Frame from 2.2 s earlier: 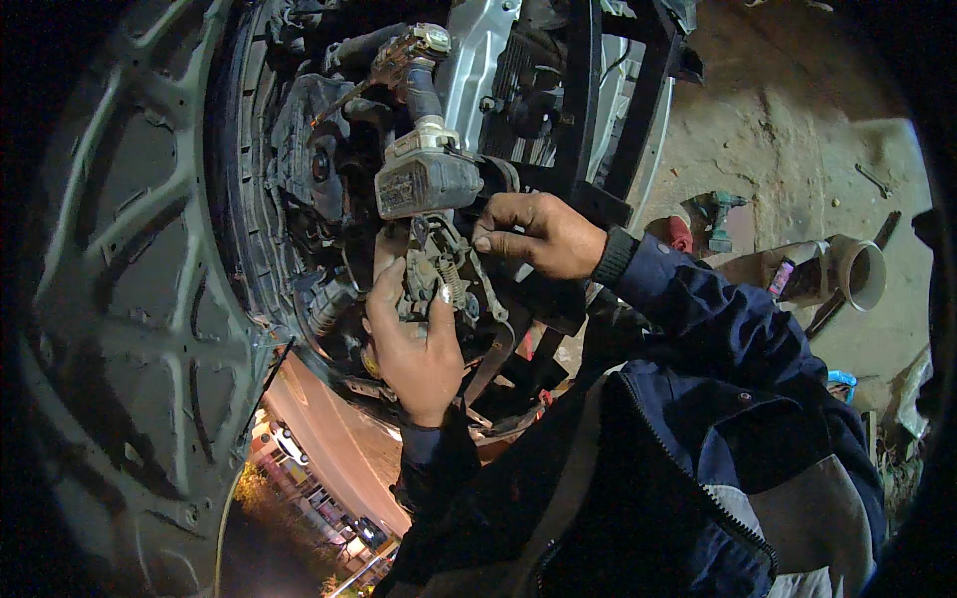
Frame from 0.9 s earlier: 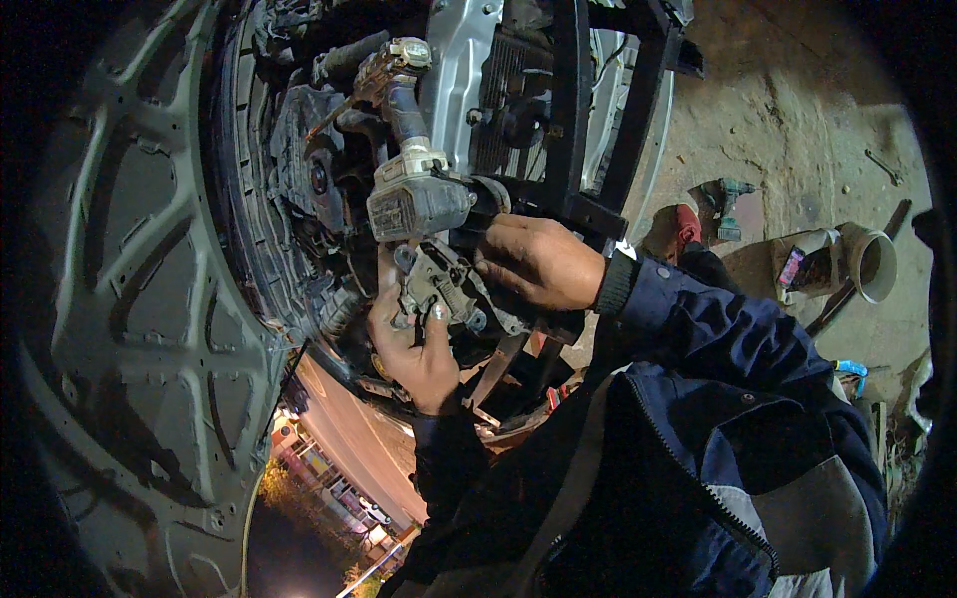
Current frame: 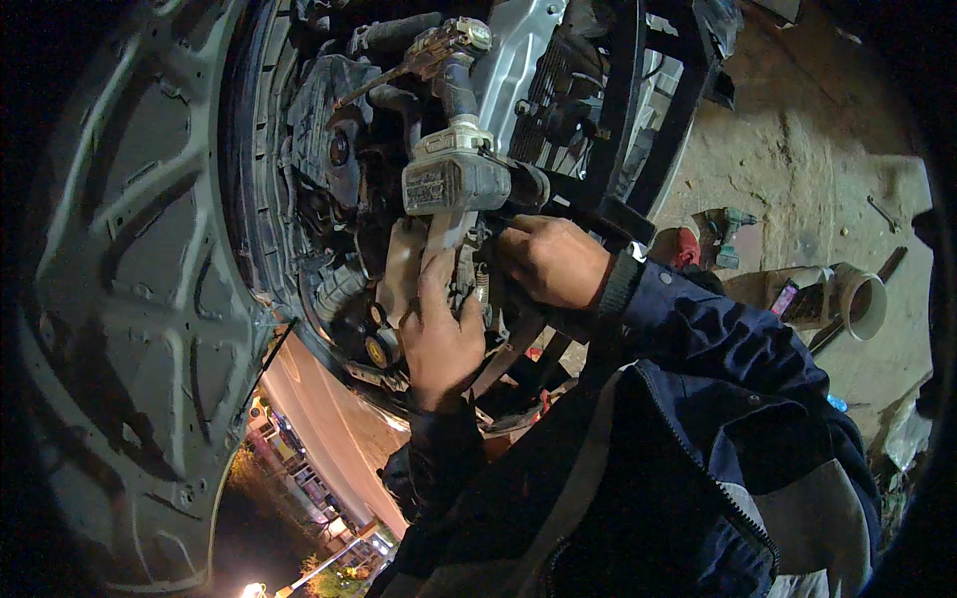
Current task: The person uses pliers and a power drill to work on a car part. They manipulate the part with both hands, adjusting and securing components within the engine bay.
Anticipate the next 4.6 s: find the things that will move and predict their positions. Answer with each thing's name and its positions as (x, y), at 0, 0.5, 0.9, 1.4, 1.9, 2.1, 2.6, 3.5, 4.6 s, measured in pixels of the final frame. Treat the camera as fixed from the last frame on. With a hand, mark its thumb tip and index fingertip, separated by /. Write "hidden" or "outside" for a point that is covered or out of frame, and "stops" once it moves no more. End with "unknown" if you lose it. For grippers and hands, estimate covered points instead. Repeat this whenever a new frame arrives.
metal hood latch with spring: (465, 272) (442, 289) (449, 279) (476, 278) (474, 288) (473, 294) (455, 297) (415, 279) (458, 284)
thin release cable with metal tip: hidden hidden hidden (512, 266) (500, 264) (523, 248) (519, 254) (519, 254) (504, 262)
left hand: (471, 295)/(445, 250) (436, 298)/(405, 271) (435, 276)/(410, 253) (472, 309)/(442, 248) (455, 321)/(435, 260) (453, 327)/(427, 271) (442, 331)/(403, 283) (393, 328)/(404, 309) (434, 327)/(433, 285)
right hand: (514, 266)/(508, 249) (521, 264)/(508, 246) (503, 290)/(517, 277) (525, 281)/(535, 280) (520, 267)/(522, 265) (538, 257)/(518, 256) (533, 261)/(533, 254) (533, 260)/(532, 255) (522, 269)/(521, 254)

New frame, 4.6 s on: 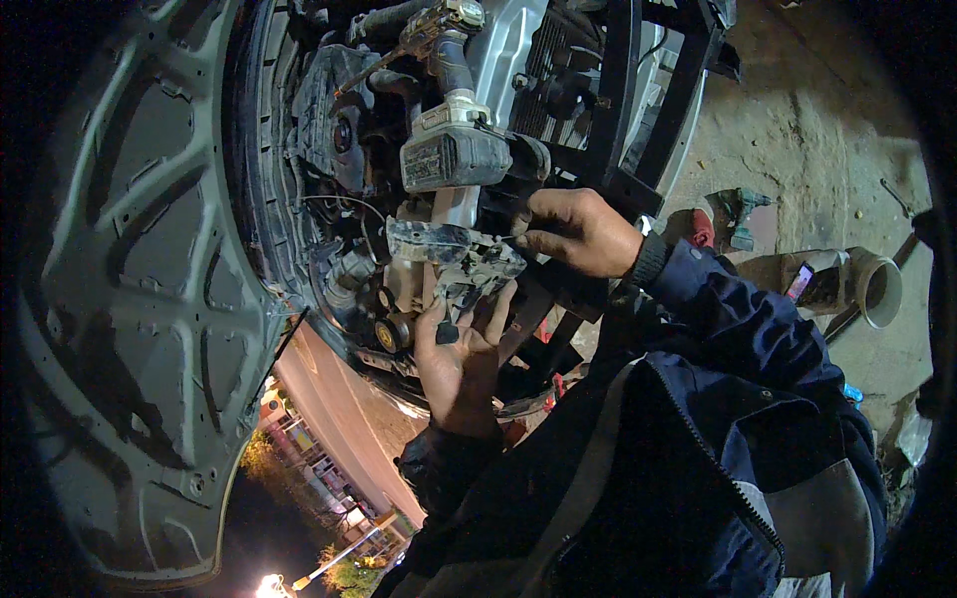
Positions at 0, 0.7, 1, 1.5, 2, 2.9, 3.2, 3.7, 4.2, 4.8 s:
metal hood latch with spring: (461, 262) (443, 276) (468, 295) (468, 285) (482, 276) (495, 282) (492, 272) (483, 250) (497, 248) (499, 252)
thin release cable with metal tip: (507, 238) (510, 242) (510, 246) (515, 247) (515, 246) (522, 265) (521, 262) (517, 253) (529, 248) (529, 247)
left hand: (436, 305)/(436, 264) (430, 320)/(450, 286) (453, 331)/(424, 293) (488, 324)/(447, 301) (479, 315)/(480, 308) (476, 303)/(477, 303) (459, 273)/(458, 270) (435, 253)/(431, 219) (441, 258)/(450, 204) (460, 251)/(478, 217)
right hand: (525, 244)/(524, 230) (529, 245)/(528, 232) (531, 246)/(528, 230) (537, 248)/(529, 234) (539, 248)/(529, 238) (543, 270)/(539, 251) (539, 268)/(537, 249) (534, 260)/(533, 245) (552, 254)/(544, 237) (548, 251)/(543, 234)

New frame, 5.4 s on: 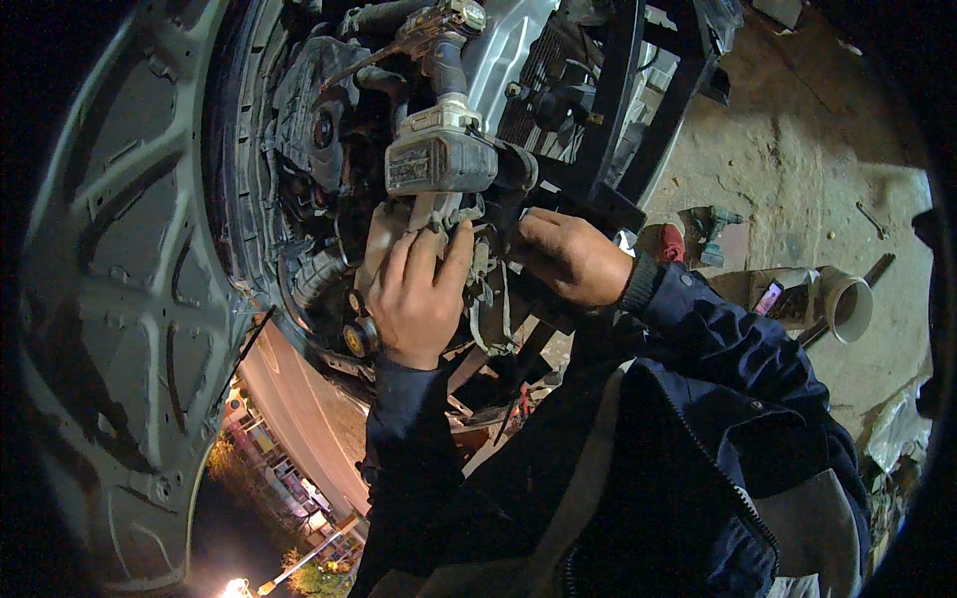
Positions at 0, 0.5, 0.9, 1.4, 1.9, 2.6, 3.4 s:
metal hood latch with spring: (477, 257) (474, 266) (456, 278) (450, 267) (455, 261) (469, 238) (464, 238)
thin release cable with metal tip: (505, 254) (510, 257) (503, 252) (492, 244) (491, 240) stops
left hand: (445, 253)/(467, 222) (444, 303)/(448, 252) (463, 297)/(402, 245) (440, 291)/(412, 252) (444, 284)/(423, 260) (459, 269)/(441, 268) (449, 267)/(422, 269)
right hand: (525, 264)/(516, 239) (525, 264)/(519, 240) (520, 255)/(522, 236) (517, 260)/(508, 235) (516, 255)/(491, 240) (508, 240)/(511, 229) (505, 237)/(503, 227)

